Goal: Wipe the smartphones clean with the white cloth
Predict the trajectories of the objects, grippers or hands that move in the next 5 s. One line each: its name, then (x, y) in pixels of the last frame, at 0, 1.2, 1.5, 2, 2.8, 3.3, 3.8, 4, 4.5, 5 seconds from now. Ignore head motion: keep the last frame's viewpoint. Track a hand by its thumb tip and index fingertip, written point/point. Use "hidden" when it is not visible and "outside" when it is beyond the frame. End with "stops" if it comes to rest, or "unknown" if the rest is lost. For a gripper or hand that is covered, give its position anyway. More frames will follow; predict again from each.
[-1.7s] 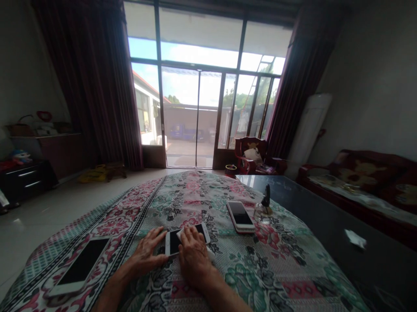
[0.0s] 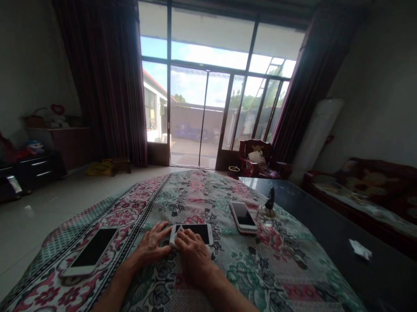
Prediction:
white cloth: (180, 231) (178, 233) (187, 230) (171, 237) (202, 227) (197, 230) (190, 235) (203, 227) (183, 232) (190, 228)
right hand: (179, 253)/(172, 244) (178, 251)/(171, 243) (192, 238)/(185, 229) (175, 252)/(167, 243) (207, 235)/(200, 225) (202, 239)/(196, 227) (193, 244)/(187, 236) (206, 237)/(201, 226) (182, 249)/(177, 243) (191, 240)/(188, 228)

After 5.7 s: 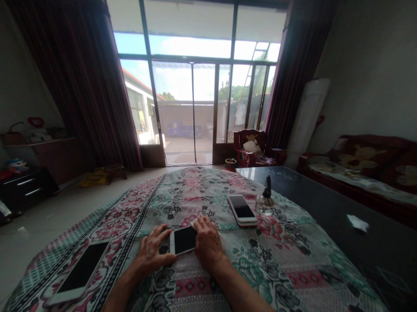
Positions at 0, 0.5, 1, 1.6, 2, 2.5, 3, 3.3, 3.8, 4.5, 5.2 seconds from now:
white cloth: (194, 224) (194, 230) (179, 238) (198, 227) (180, 235) (202, 233) (194, 238) (204, 233) (184, 239) (192, 239) (192, 238)
right hand: (198, 233)/(193, 222) (198, 236)/(193, 229) (181, 254)/(175, 247) (202, 236)/(196, 225) (186, 244)/(178, 234) (209, 246)/(199, 235) (200, 246)/(191, 241) (211, 243)/(201, 234) (188, 250)/(183, 241) (195, 247)/(189, 246) (196, 246)/(190, 243)

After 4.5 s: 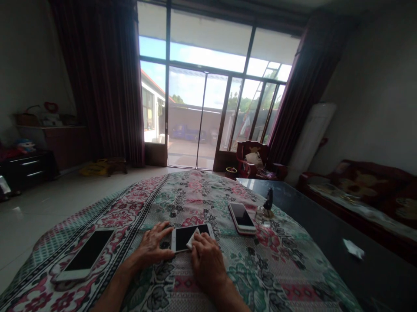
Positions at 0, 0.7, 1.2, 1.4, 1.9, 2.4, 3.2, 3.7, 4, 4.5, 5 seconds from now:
white cloth: (194, 238) (193, 237) (181, 237) (194, 229) (179, 237) (202, 227) (208, 227) (179, 236) (199, 240) (181, 236) (201, 225)
right hand: (196, 247)/(189, 245) (197, 245)/(190, 242) (184, 252)/(177, 244) (196, 237)/(191, 230) (179, 256)/(175, 242) (203, 235)/(202, 224) (210, 235)/(208, 225) (181, 251)/(177, 237) (204, 255)/(197, 241) (183, 250)/(179, 236) (202, 234)/(200, 223)

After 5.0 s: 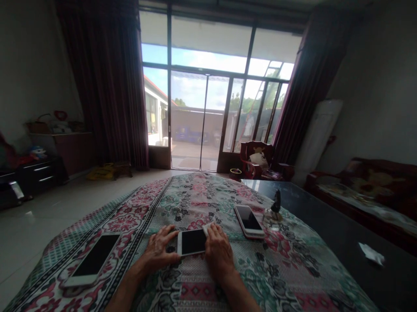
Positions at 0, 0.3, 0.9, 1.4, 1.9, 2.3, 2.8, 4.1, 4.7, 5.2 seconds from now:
white smartphone: (197, 241) (199, 241) (197, 240) (199, 241) (200, 240) (199, 240) (202, 239) (205, 253) (203, 246) (201, 244)
white cloth: (207, 229) (190, 233) (209, 230) (212, 251) (180, 247) (216, 234) (183, 233) (221, 240) (198, 242) (217, 232)
left hand: (176, 256)/(179, 232) (176, 256)/(179, 233) (175, 256)/(179, 232) (176, 256)/(179, 233) (174, 255)/(179, 233) (173, 257)/(179, 233) (175, 255)/(178, 230) (183, 253)/(189, 239) (189, 260)/(193, 232) (191, 256)/(192, 233)
right hand: (208, 239)/(206, 227) (192, 246)/(189, 233) (213, 239)/(210, 227) (221, 266)/(211, 248) (184, 267)/(177, 252) (219, 246)/(214, 233) (185, 244)/(181, 232) (227, 252)/(219, 239) (204, 256)/(196, 241) (220, 242)/(216, 232)

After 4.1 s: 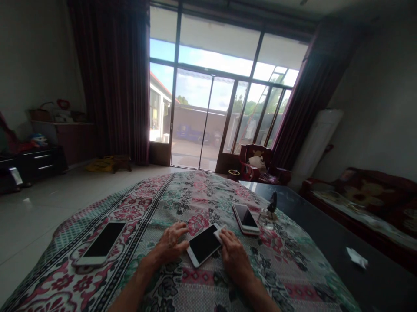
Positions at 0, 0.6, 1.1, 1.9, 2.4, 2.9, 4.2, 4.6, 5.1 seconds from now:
white smartphone: (205, 244) (202, 238) (201, 237) (194, 237) (193, 236) (193, 237) (194, 231) (192, 231) (187, 237)
white cloth: (219, 234) (198, 234) (216, 227) (213, 230) (213, 240) (210, 234) (209, 232) (207, 229) (208, 219)
left hand: (184, 243)/(190, 231) (189, 250)/(193, 226) (191, 247)/(192, 226) (182, 246)/(185, 225) (181, 245)/(184, 224) (182, 245)/(185, 224) (182, 241)/(183, 218) (177, 232)/(177, 214) (190, 239)/(184, 218)
right hand: (225, 245)/(217, 233) (203, 247)/(196, 233) (219, 235)/(215, 227) (216, 234)/(212, 233) (220, 244)/(214, 244) (214, 241)/(208, 238) (214, 237)/(208, 234) (212, 229)/(209, 231) (214, 220)/(207, 221)

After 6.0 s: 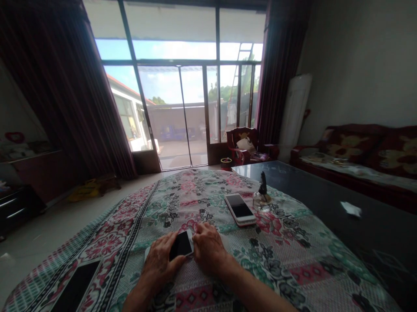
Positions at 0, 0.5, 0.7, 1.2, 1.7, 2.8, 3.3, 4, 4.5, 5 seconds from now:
white smartphone: (175, 247) (174, 247) (172, 248) (165, 235) (166, 241) (238, 209) (242, 205) stops
left hand: (181, 254)/(179, 232) (179, 257)/(178, 233) (177, 256)/(177, 233) (169, 240)/(163, 220) (172, 228)/(162, 221) (230, 208)/(231, 203) unknown
right hand: (195, 242)/(195, 248) (196, 239)/(193, 240) (194, 244)/(198, 253) (181, 260)/(176, 246) (165, 283)/(170, 237) (249, 222)/(243, 207) (251, 216)/(247, 206) (251, 218)/(247, 208) (250, 221)/(247, 209) (192, 246)/(179, 238)

